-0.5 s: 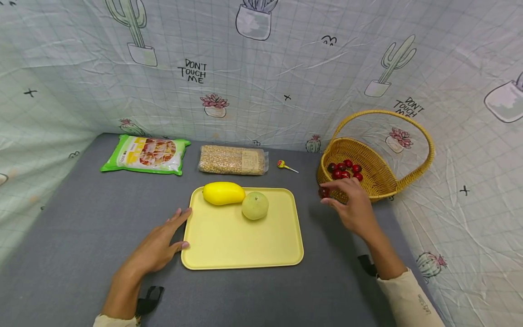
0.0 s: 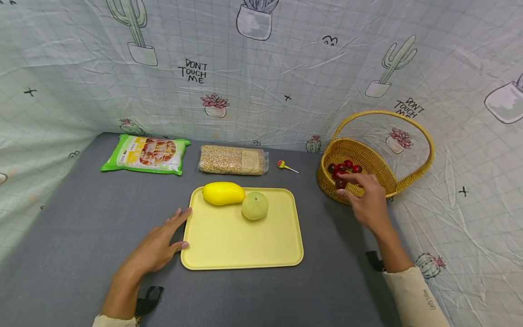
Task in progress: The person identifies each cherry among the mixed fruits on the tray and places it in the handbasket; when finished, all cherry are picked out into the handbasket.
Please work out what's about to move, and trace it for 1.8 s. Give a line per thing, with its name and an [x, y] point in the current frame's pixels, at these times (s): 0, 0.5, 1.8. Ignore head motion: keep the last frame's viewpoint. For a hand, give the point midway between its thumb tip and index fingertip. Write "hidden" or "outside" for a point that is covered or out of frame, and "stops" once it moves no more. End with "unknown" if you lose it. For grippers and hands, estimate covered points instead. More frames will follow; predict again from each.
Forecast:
dark red cherry: [341, 183] [356, 179] [358, 178]
right hand: [338, 184] [355, 177] [357, 177]

